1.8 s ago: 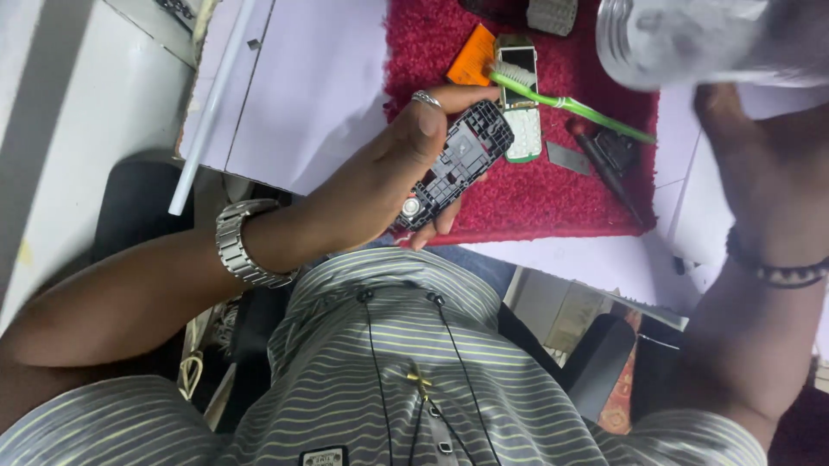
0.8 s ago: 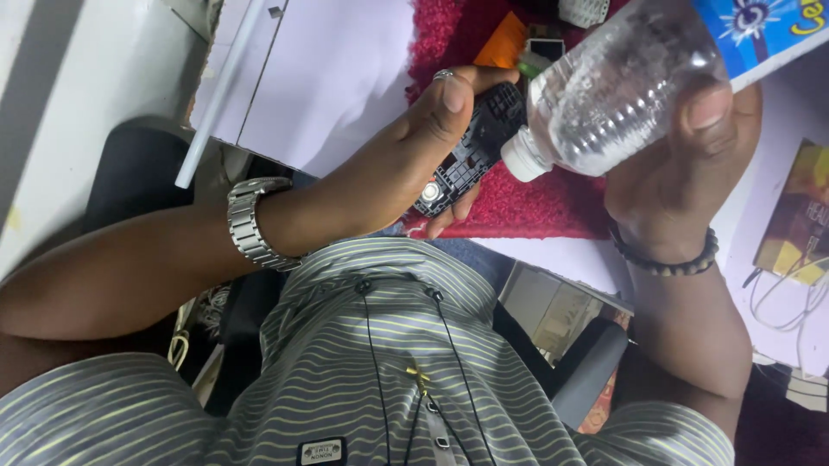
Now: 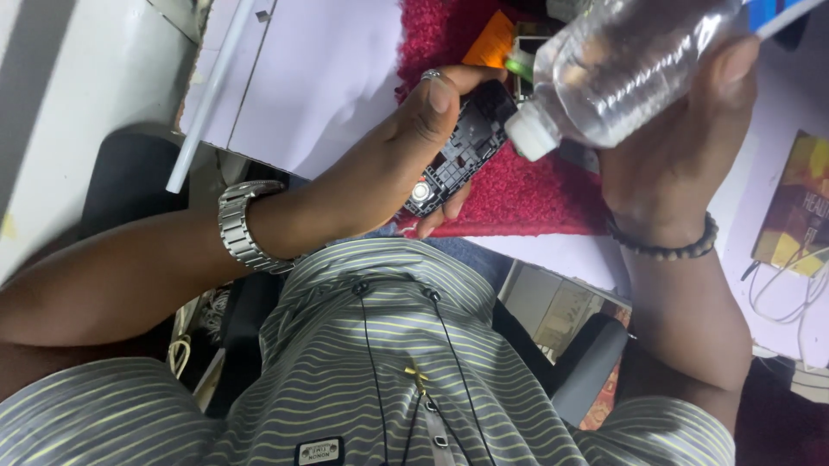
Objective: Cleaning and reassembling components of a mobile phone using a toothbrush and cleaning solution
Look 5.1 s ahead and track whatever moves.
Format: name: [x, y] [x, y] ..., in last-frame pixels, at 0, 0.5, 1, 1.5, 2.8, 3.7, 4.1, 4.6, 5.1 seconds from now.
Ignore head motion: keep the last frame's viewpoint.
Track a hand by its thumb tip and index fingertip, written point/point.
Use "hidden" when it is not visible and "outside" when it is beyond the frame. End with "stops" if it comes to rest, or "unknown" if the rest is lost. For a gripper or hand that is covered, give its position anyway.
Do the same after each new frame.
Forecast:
black phone back housing: [460, 149] [474, 148] [483, 149] [473, 150] [427, 97] [436, 102] [438, 100] [441, 94] [462, 117]
clear plastic bottle with blue label: [667, 45] hidden hidden hidden [722, 13] stops
green toothbrush: [521, 65] [521, 65] [521, 65] [521, 65] [528, 134] [523, 147] [583, 41] [540, 128] [658, 41]
left hand: [443, 96]/[509, 86] [457, 111]/[514, 82] [464, 107]/[515, 84] [458, 108]/[510, 83] [392, 65]/[445, 26] [404, 67]/[462, 30] [398, 65]/[456, 20] [405, 70]/[467, 26] [424, 82]/[490, 55]
right hand: [740, 59]/outside [698, 21]/[812, 0] [671, 45]/[696, 35] [578, 130]/[627, 78] [519, 153]/[496, 141] [504, 164]/[498, 135] [591, 81]/[574, 53] [511, 153]/[501, 137] [681, 44]/[646, 70]

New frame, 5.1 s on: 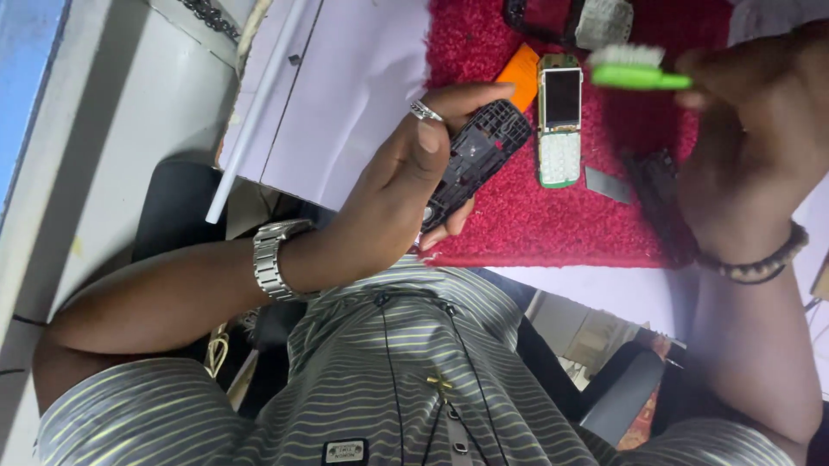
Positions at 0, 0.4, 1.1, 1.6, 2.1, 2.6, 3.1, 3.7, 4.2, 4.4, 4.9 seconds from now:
black phone back housing: [474, 162] [493, 166] [488, 177] [486, 167] [488, 170] [478, 156] [464, 148] [468, 151] [513, 229] [526, 424] [462, 121]
green toothbrush: [686, 83] [601, 154] [584, 150] [612, 165] [582, 172] [594, 93] [551, 161] [544, 170] [677, 60] [685, 88] [624, 113]
left hand: [432, 136]/[507, 95] [467, 151]/[543, 117] [465, 160]/[536, 127] [457, 141]/[524, 99] [469, 159]/[518, 104] [458, 145]/[510, 95] [436, 149]/[480, 67] [445, 158]/[493, 83] [452, 207]/[560, 188] [623, 375]/[662, 348] [436, 120]/[473, 34]
right hand: [718, 77]/[679, 101] [587, 137]/[600, 157] [593, 140]/[575, 140] [585, 185]/[613, 149] [534, 199]/[594, 172] [618, 130]/[646, 97] [548, 176]/[579, 173] [535, 189]/[576, 188] [692, 71]/[687, 84] [670, 90]/[688, 101] [640, 122]/[617, 106]

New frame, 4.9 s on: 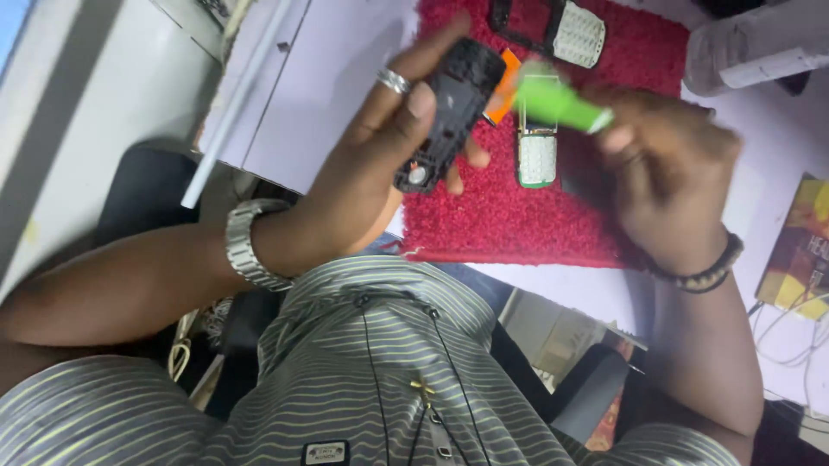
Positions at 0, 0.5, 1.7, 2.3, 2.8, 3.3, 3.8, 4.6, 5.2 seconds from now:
black phone back housing: [449, 114] [481, 145] [459, 135] [457, 135] [462, 136] [444, 121] [452, 145] [495, 150] [477, 217]
green toothbrush: [596, 119] [545, 167] [572, 119] [559, 121] [687, 85] [558, 131] [677, 85] [572, 139] [560, 227]
left hand: [427, 109]/[461, 34] [464, 167]/[512, 112] [439, 129]/[495, 72] [438, 122]/[490, 70] [435, 113]/[487, 57] [420, 112]/[444, 36] [438, 129]/[465, 71] [450, 125]/[508, 99] [467, 182]/[517, 142]
right hand: [610, 128]/[589, 113] [572, 139]/[557, 164] [585, 118]/[569, 141] [572, 120]/[556, 140] [687, 141]/[668, 102] [557, 147]/[551, 164] [682, 105]/[669, 112] [538, 168]/[557, 199] [545, 196]/[522, 185]

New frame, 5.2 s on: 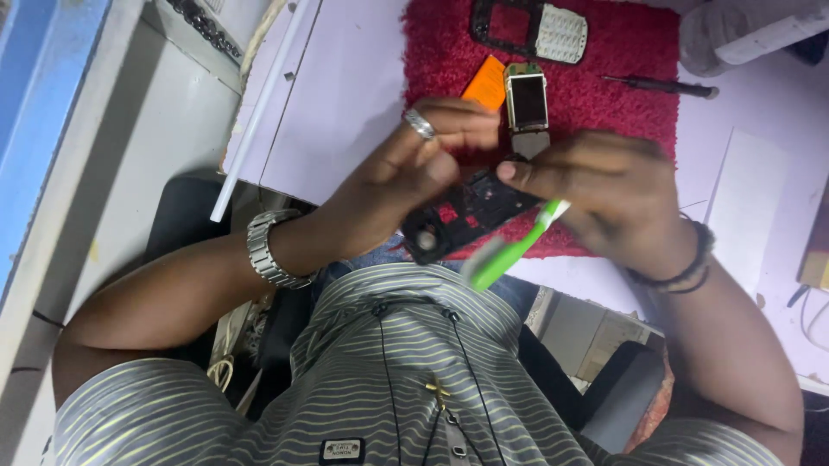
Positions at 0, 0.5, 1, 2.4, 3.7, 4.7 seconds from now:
black phone back housing: [469, 211] [473, 170] [460, 171] [464, 143] stops
green toothbrush: [549, 214] [673, 39] [604, 7] [503, 232] [549, 153] [529, 140]
phone front cover with white keypad: [528, 28] [528, 28] [528, 28] [412, 148] [447, 180] [441, 180]
left hand: [439, 173]/[492, 135] [477, 209]/[495, 156] [475, 193]/[475, 108] [393, 112]/[426, 83] [469, 203]/[461, 138] [463, 202]/[453, 139]
right hand: [531, 185]/[508, 177] [638, 54]/[663, 11] [561, 73]/[586, 1] [479, 210]/[466, 170] [615, 165]/[555, 148] [578, 145]/[518, 139]

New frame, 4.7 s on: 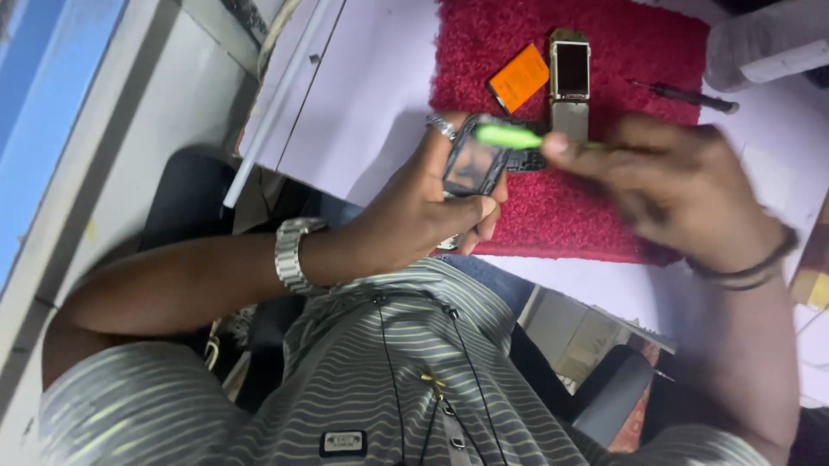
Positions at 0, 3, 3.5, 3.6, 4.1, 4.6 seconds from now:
clear plastic bottle with blue label: [777, 45] [718, 152] [716, 147] [720, 146] [722, 149] [705, 126]
green toothbrush: [563, 145] hidden [801, 195] [802, 194] [805, 189] [762, 171]
phone front cover with white keypad: [469, 179] [483, 223] stops
left hand: [496, 204]/[491, 139] [505, 230]/[532, 182] [500, 227]/[540, 186] [501, 227]/[539, 189] [499, 225]/[530, 177] [502, 228]/[523, 199]
right hand: [611, 154]/[556, 144] [793, 182]/[806, 174] outside/[792, 162] outside/[766, 187] outside outside/[769, 114]

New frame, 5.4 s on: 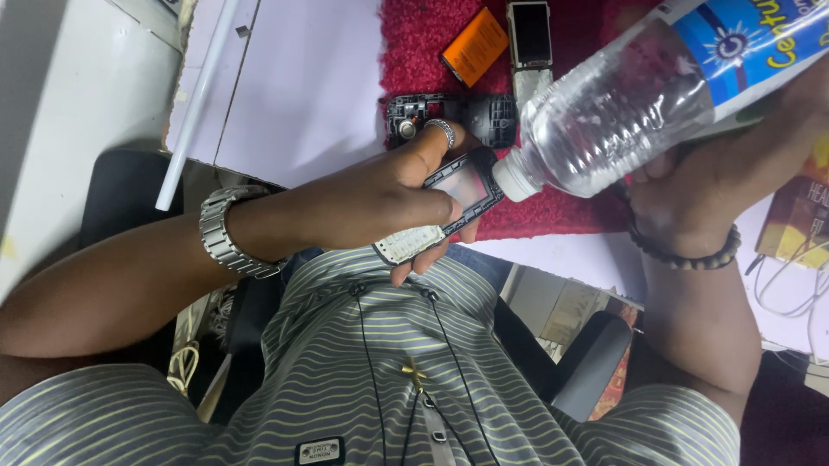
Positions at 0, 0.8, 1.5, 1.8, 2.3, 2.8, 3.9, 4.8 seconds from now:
clear plastic bottle with blue label: [674, 85] [654, 80] [670, 78] [735, 42] [751, 27] hidden hidden [763, 12]
green toothbrush: [732, 127] [712, 119] [728, 112] [736, 91] [746, 65] [753, 45] [566, 151] [514, 93]
phone front cover with white keypad: [439, 206] [439, 203] [438, 203] [433, 204] [436, 206] [438, 200] [424, 231] [424, 149]
left hand: [459, 210]/[486, 156] [457, 208]/[488, 158] [457, 207]/[489, 161] [448, 208]/[478, 153] [451, 208]/[483, 164] [453, 204]/[483, 151] [473, 183]/[491, 209] [390, 101]/[459, 41]
right hand: [824, 51]/[705, 119] [824, 50]/[755, 23] [821, 30]/[704, 47] [781, 115]/[787, 114] [765, 47]/[753, 33] [715, 40]/[740, 7] [534, 200]/[565, 148] [537, 112]/[502, 98]

